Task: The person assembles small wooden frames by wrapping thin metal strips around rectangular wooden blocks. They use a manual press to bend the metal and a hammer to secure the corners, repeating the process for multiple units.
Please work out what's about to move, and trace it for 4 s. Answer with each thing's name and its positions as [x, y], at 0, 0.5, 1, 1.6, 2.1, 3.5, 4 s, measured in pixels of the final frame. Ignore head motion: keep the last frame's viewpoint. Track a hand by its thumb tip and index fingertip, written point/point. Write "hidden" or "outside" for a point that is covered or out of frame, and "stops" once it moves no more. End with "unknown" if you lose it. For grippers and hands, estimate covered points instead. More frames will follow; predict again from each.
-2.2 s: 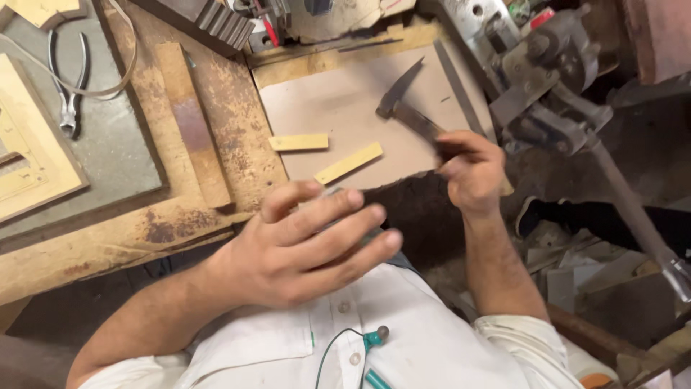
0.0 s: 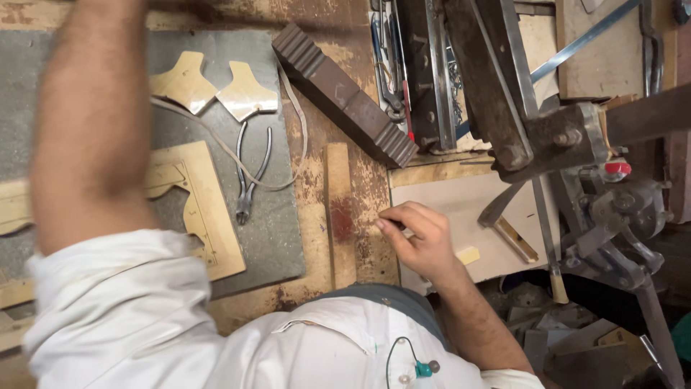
long blue steel strip: hidden [212, 186] [369, 305] [380, 337] [367, 322] [373, 331] [374, 333]
longer yellow wooden block: [464, 257] [464, 257] [464, 257] [464, 257] [449, 289] [456, 306] [461, 307]
right hand: [380, 223]/[382, 217] [458, 236]/[465, 225] [473, 276]/[471, 269] [499, 286]/[502, 274] [476, 302]/[485, 287] [493, 307]/[496, 290] [497, 306]/[500, 290]

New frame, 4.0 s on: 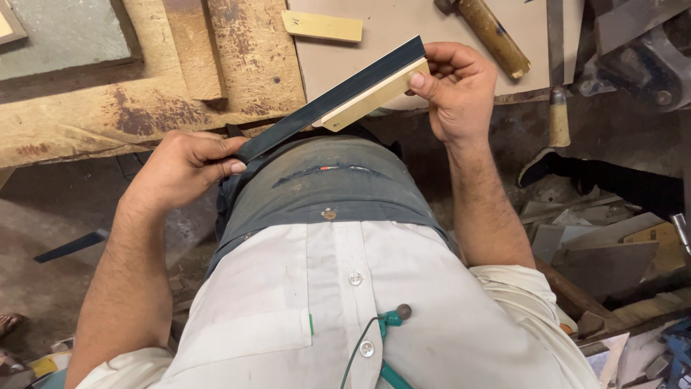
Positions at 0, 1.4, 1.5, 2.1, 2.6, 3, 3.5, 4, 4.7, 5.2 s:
long blue steel strip: [254, 149] [315, 41] [319, 37] [325, 52] [346, 58] [350, 54] [348, 44] [346, 38] outside outside
longer yellow wooden block: [374, 96] [397, 18] [393, 17] [383, 18] [389, 31] outside outside stops
left hand: [245, 168]/[250, 142] [306, 69]/[309, 20] [316, 51]/[319, 5] [345, 14]/outside [365, 22]/outside [374, 19]/[370, 7] [344, 56]/[339, 63] [332, 53]/[320, 53] outside outside
right hand: [414, 75]/[420, 50] [376, 90]/[390, 59] [369, 80]/[381, 49] [338, 84]/[379, 28] [353, 75]/[394, 28] [352, 69]/[367, 54] [356, 60]/[348, 69] [389, 60]/[378, 56] outside outside

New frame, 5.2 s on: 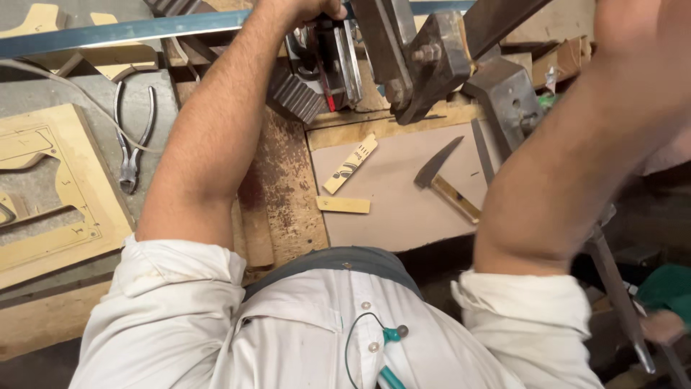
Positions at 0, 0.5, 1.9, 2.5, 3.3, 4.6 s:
long blue steel strip: [184, 25] [155, 42] [146, 139] hidden hidden hidden
short blue steel strip: hidden hidden [434, 68] [293, 205] [261, 240] [332, 258]
longer yellow wooden block: [351, 164] [351, 164] [351, 164] [351, 164] [335, 192] [355, 250]
shorter yellow wooden block: [344, 204] [344, 204] [344, 204] [319, 223] [299, 220] [299, 220]
dark metal shear lever: [513, 16] [543, 203] [352, 63] hidden hidden hidden
left hand: [343, 14]/[333, 12] [350, 0]/outside [275, 275]/[266, 256] [290, 217]/[287, 205] [255, 255]/[248, 249] [328, 258]/[329, 254]
right hand: [482, 20]/[500, 10] [595, 307]/[594, 286] [413, 66]/[412, 63] [330, 234]/[325, 218] [340, 207]/[334, 195] [375, 257]/[376, 236]

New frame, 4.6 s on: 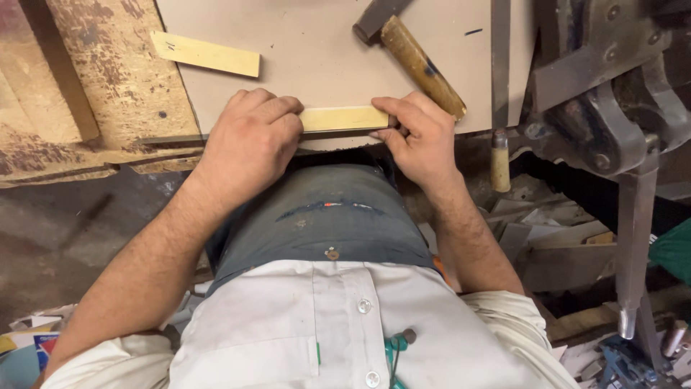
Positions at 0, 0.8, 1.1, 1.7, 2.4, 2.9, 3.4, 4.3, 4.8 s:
short blue steel strip: [302, 134] [290, 143] [310, 145] [316, 138] outside outside outside outside outside
longer yellow wooden block: [343, 118] [351, 127] [354, 128] [363, 122] [322, 126] stops
steel bending press lever: [634, 243] [634, 243] [634, 243] [634, 243] [594, 252] [584, 273] [587, 292] [585, 288] [580, 283]
left hand: [294, 135]/[295, 130] [269, 155]/[280, 136] [278, 163]/[299, 137] [273, 162]/[303, 138] outside outside outside outside outside
right hand: [374, 130]/[377, 98] [397, 134]/[393, 112] [398, 132]/[397, 112] [399, 125]/[400, 101] [571, 236]/[593, 246] [566, 273]/[577, 274] [560, 285]/[568, 293] [561, 285]/[567, 277] [560, 284]/[566, 275]

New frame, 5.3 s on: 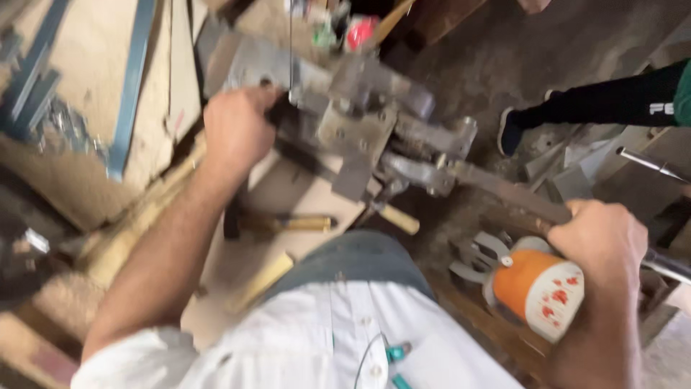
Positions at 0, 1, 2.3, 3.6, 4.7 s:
short blue steel strip: [292, 70] [221, 257] [234, 212] [225, 187] [249, 49]
longer yellow wooden block: [260, 281] [262, 249] [250, 238] [226, 241] [226, 241]
steel bending press lever: [561, 216] [519, 149] [519, 149] [519, 149] [534, 183]
left hand: [261, 115]/[280, 91] [231, 264]/[233, 256] [261, 234]/[228, 208] [235, 236]/[223, 217] [234, 81]/[246, 67]
right hand: [539, 224]/[559, 217] [292, 245]/[275, 230] [281, 246]/[259, 224] [351, 195]/[351, 173] [511, 195]/[544, 191]

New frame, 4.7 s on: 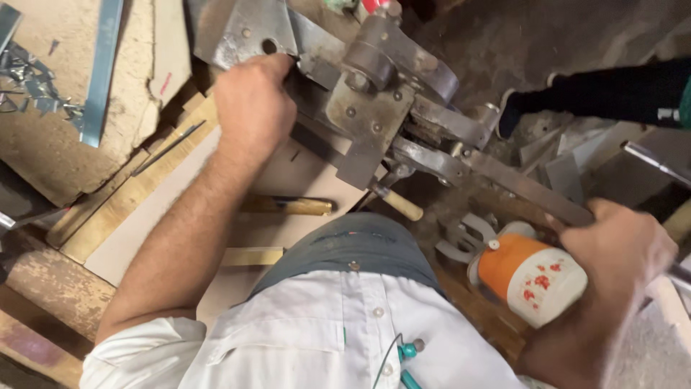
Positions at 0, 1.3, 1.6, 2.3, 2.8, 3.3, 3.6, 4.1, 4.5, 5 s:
short blue steel strip: [294, 49] [293, 48] [291, 57] [188, 198] [211, 189] [226, 194] [233, 210] [272, 126] [270, 54] [283, 45]
longer yellow wooden block: [248, 256] [248, 256] [248, 256] [227, 222] [207, 237] [221, 236] [237, 223] [237, 268] stops
steel bending press lever: [572, 214] [576, 212] [556, 206] [390, 201] [390, 201] [390, 201] [390, 201] [390, 201] [571, 221] [575, 240]
left hand: [275, 84]/[289, 68] [259, 68]/[279, 49] [255, 92]/[279, 73] [175, 209]/[193, 190] [201, 197]/[218, 172] [230, 199]/[229, 187] [221, 207]/[219, 197] [241, 158]/[241, 149] [265, 71]/[264, 59] [273, 79]/[278, 60]
right hand: [543, 220]/[575, 218] [536, 212]/[562, 213] [503, 193]/[539, 168] [247, 223]/[252, 202] [240, 241]/[241, 211] [279, 210]/[266, 194] [286, 191]/[267, 180] [473, 170]/[503, 140] [536, 203]/[561, 195] [527, 221]/[558, 221]

